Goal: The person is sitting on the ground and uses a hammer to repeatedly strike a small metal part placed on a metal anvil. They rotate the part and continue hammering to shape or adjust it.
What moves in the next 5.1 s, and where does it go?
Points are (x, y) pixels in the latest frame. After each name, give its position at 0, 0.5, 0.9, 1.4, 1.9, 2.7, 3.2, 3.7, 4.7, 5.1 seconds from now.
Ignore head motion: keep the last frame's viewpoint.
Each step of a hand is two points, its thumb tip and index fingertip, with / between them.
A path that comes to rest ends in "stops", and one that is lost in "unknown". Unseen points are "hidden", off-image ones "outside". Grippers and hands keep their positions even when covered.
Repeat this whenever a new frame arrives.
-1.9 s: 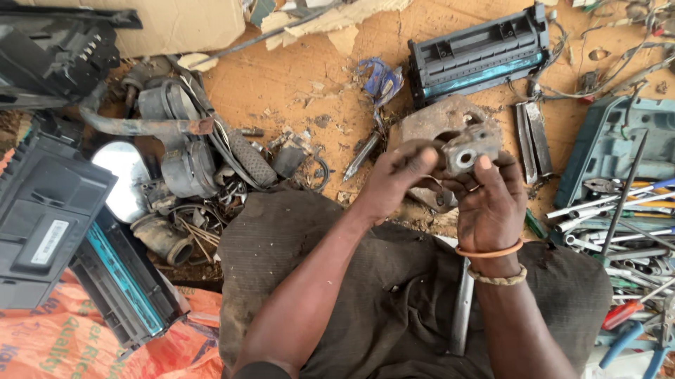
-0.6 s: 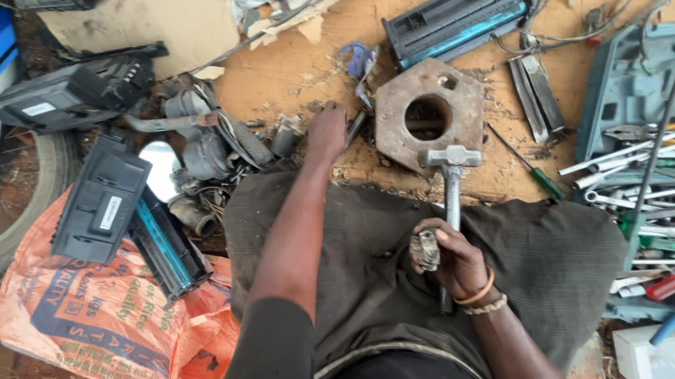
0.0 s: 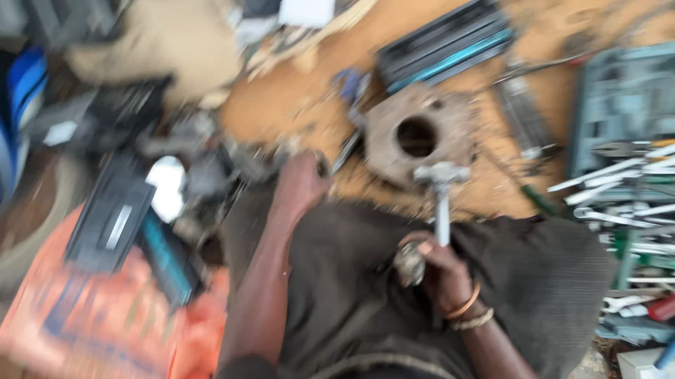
small metal bracket part: (409, 264) (419, 243) (425, 240) (433, 328) (494, 169) hidden hidden hidden hidden hidden
black cylindrical starter motor: (270, 161) (270, 161) (270, 161) (270, 161) (270, 161) (270, 161) (292, 152) (309, 146) (322, 141) (328, 148)
left hand: (325, 178)/(324, 166) (215, 369)/(212, 376) (215, 354)/(201, 362) (313, 345)/(293, 335) (307, 349)/(299, 341) (277, 193)/(279, 187) (305, 161)/(299, 139) (306, 153)/(292, 130) (302, 140)/(302, 145) (312, 151)/(315, 155)
right hand: (425, 247)/(406, 242) (438, 232)/(416, 226) (438, 236)/(421, 232) (434, 320)/(422, 302) (476, 178)/(455, 154) (504, 160)/(494, 163) (508, 161)/(500, 166) (508, 161)/(503, 162) (509, 167)/(505, 167) (509, 167)/(507, 168)

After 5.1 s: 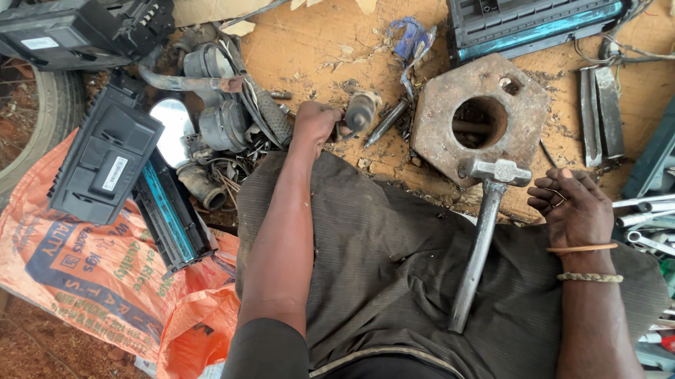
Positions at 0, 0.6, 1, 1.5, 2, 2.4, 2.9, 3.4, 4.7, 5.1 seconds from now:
black cylindrical starter motor: (361, 112) (366, 121) (417, 168) (471, 219) (485, 211) (418, 182) (373, 146) (377, 146) (393, 137) (416, 149)
left hand: (341, 112)/(343, 117) (348, 120)/(354, 106) (402, 175)/(408, 159) (432, 205)/(439, 193) (402, 179)/(416, 187) (379, 143)/(412, 147) (328, 121)/(375, 116) (332, 122)/(381, 118) (356, 118)/(395, 113) (372, 123)/(406, 117)
right hand: (567, 173)/(563, 173) (553, 175)/(547, 174) (396, 210)/(446, 160) (430, 217)/(473, 187) (440, 209)/(491, 194) (469, 257)/(515, 227) (595, 218)/(607, 208) (564, 215)/(570, 208) (631, 169)/(644, 153) (413, 197)/(452, 157)

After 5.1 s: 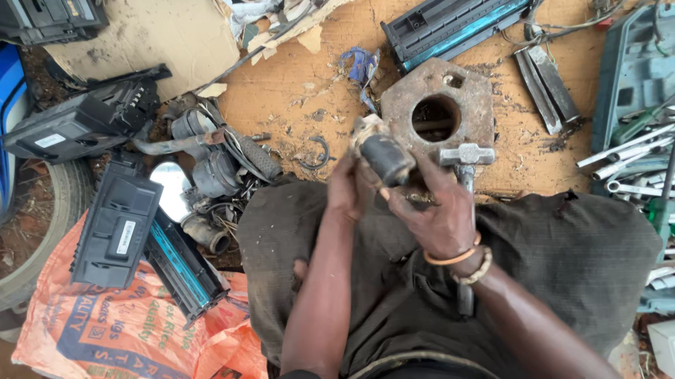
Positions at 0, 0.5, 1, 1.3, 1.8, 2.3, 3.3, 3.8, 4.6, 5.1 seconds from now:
black cylindrical starter motor: (383, 153) (381, 164) (370, 166) (346, 167) (330, 172) (324, 171) (327, 177) (344, 163) (346, 157) (339, 157)
blue T-handle socket wrench: outside outside outside outside outside outside outside (662, 190) (488, 240) (487, 217)
long green-handled screwdriver: outside outside outside outside outside (629, 195) outside hidden hidden hidden
left hand: (342, 142)/(373, 130) (337, 132)/(386, 129) (335, 145)/(372, 137) (323, 146)/(354, 140) (310, 152)/(334, 140) (306, 154)/(326, 140) (303, 159)/(322, 146) (312, 152)/(327, 141) (311, 147)/(331, 132) (302, 144)/(325, 121)
right hand: (391, 196)/(416, 152) (448, 192)/(451, 164) (578, 226)/(602, 205) (668, 270)/outside outside (620, 211)/(642, 199) outside unknown

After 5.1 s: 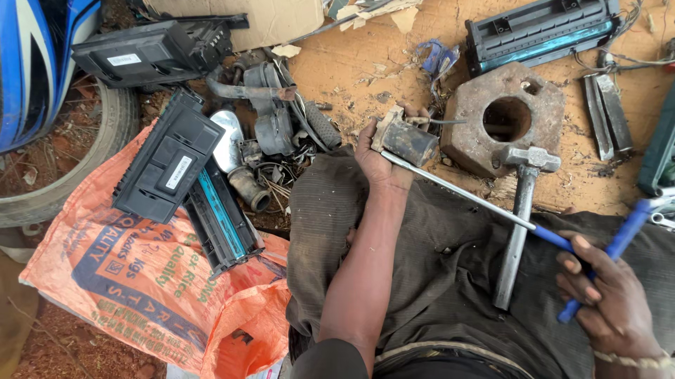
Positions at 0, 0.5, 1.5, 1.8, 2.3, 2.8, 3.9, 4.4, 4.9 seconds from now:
black cylindrical starter motor: (404, 139) (403, 136) (413, 155) (416, 139) (444, 142) (444, 140) (438, 152) (424, 144) (432, 145)
blue T-handle socket wrench: (533, 227) (533, 232) (548, 213) (573, 167) (594, 107) (591, 101) outside (523, 177) (480, 163)
left hand: (370, 119)/(399, 101) (367, 117)/(398, 101) (374, 135)/(392, 126) (381, 128)/(402, 122) (410, 126)/(431, 128) (410, 127)/(432, 128) (403, 122)/(421, 125) (385, 115)/(424, 109) (389, 110)/(422, 113)
right hand: (585, 243)/(564, 238) (587, 251)/(564, 243) (612, 206)/(618, 213) outside (653, 91)/(671, 81) (653, 87)/(670, 59) outside (488, 190)/(507, 177) (442, 183)/(463, 168)

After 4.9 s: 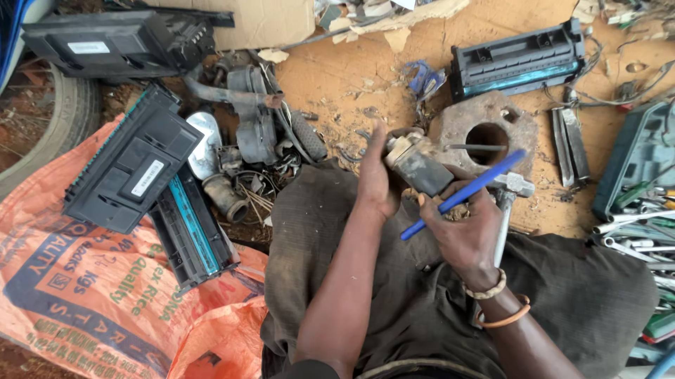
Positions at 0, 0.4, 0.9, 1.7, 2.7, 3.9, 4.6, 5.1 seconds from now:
black cylindrical starter motor: (418, 165) (409, 181) (395, 179) (385, 166) (411, 175) (496, 192) (526, 195) (530, 198)
blue T-handle socket wrench: (464, 187) (494, 233) (429, 267) (559, 244) (487, 199) (542, 207) stops
left hand: (377, 127)/(408, 133) (374, 140)/(409, 148) (360, 141)/(391, 148) (346, 143)/(383, 135) (371, 141)/(413, 142) (487, 188)/(470, 178) (527, 192)/(510, 183) (532, 195)/(510, 185)
right hand: (426, 204)/(447, 190) (460, 240)/(474, 201) (407, 283)/(406, 232) (537, 283)/(555, 255) (451, 214)/(463, 194) (485, 211)/(480, 191) (503, 213)/(498, 195) (509, 214)/(506, 194)

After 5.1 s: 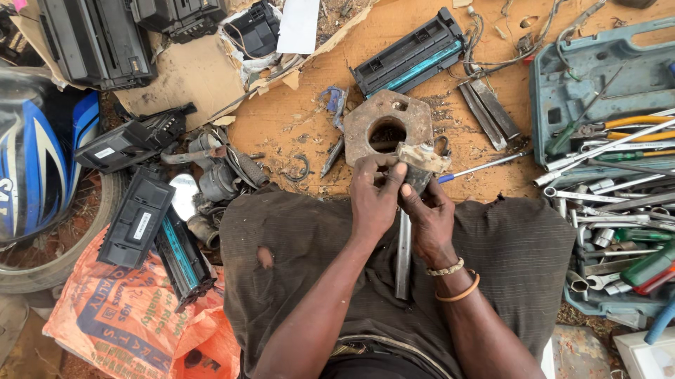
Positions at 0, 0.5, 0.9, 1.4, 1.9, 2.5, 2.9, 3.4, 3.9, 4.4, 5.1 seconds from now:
right hand: (407, 188)/(409, 172) (408, 189)/(410, 172) (408, 189)/(409, 174) (409, 187)/(409, 175) (407, 187)/(405, 176) (410, 187)/(408, 176) (412, 187)/(410, 176) (414, 186)/(410, 176) (415, 186)/(411, 175) (413, 186)/(409, 176) (420, 183)/(412, 172)

